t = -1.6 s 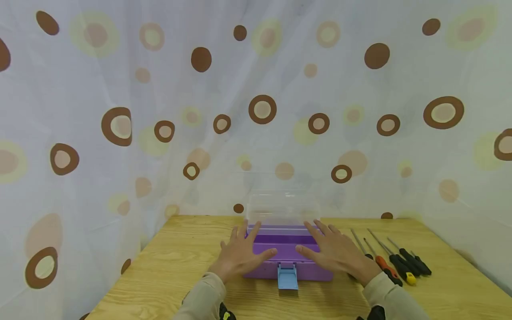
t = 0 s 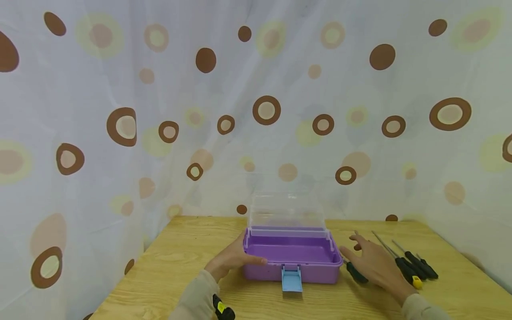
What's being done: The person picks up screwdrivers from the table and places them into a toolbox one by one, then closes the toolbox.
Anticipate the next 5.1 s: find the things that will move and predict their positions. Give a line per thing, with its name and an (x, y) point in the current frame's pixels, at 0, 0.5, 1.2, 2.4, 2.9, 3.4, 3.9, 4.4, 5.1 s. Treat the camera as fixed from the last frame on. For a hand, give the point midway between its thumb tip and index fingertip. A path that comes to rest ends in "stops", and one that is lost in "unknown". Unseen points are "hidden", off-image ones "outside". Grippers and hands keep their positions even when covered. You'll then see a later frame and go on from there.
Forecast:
stubby dark green screwdriver: (355, 272) (352, 269) (354, 266) (363, 250) (357, 243) (346, 239) (332, 241) (324, 249) (319, 261)
right hand: (346, 238) (350, 255) (352, 263) (362, 245) (356, 239) (346, 235) (332, 239) (324, 245) (322, 242)

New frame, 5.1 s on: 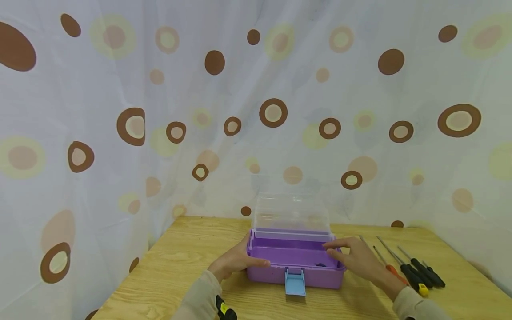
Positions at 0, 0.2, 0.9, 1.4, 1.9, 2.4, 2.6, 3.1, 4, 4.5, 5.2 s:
long black and yellow screwdriver: (363, 240) (363, 240) (363, 240) (363, 240) (363, 240) (363, 240) (363, 240) (363, 240) (363, 240) (378, 267) (378, 267)
right hand: (327, 246) (328, 244) (332, 244) (340, 243) (347, 244) (356, 247) (360, 248) (369, 255) (378, 267) (378, 273) (378, 274)

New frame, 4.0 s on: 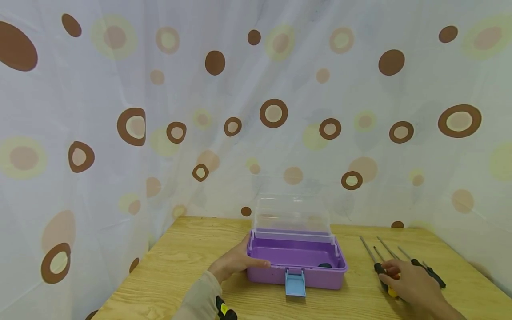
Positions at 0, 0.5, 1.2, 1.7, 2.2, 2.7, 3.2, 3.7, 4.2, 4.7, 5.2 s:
long black and yellow screwdriver: (378, 268) (379, 268) (378, 267) (379, 265) (380, 261) (383, 255) (383, 247) (381, 239) (377, 234) (369, 231) (353, 233)
right hand: (379, 268) (378, 273) (378, 274) (381, 272) (385, 266) (392, 256) (396, 247) (393, 240) (395, 233) (392, 233) (375, 231)

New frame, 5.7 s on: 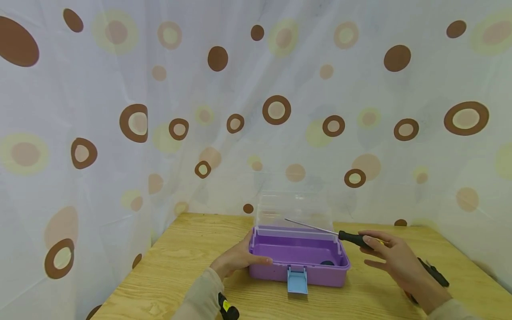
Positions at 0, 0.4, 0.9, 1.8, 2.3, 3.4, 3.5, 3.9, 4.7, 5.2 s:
long black and yellow screwdriver: (343, 236) (333, 241) (321, 251) (314, 259) hidden hidden hidden hidden hidden hidden
right hand: (362, 230) (351, 236) (339, 241) (330, 252) (332, 243) (351, 233) (354, 233) (364, 234) (386, 245) (397, 251)

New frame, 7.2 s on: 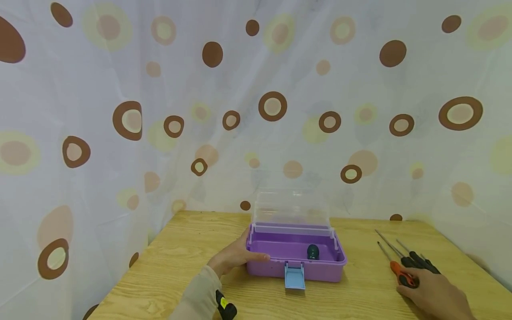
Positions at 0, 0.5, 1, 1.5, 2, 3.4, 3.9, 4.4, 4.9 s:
orange and black screwdriver: (397, 268) (396, 269) (399, 262) (401, 255) (396, 245) (382, 238) (372, 238) (358, 241) (344, 246)

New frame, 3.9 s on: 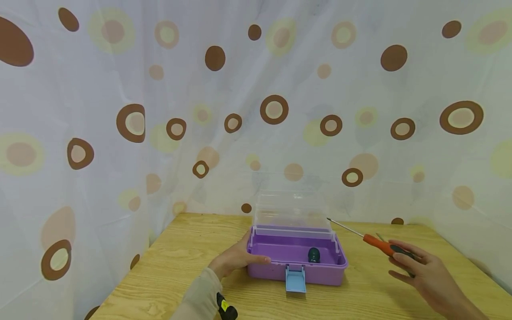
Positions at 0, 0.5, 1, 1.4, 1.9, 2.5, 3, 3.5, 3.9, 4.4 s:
orange and black screwdriver: (374, 241) (360, 244) (345, 249) (338, 250) (326, 251) (318, 258) (326, 261) stops
right hand: (393, 244) (377, 243) (363, 245) (353, 246) (343, 246) (333, 244) (336, 239) (344, 238) (346, 238) (352, 238)

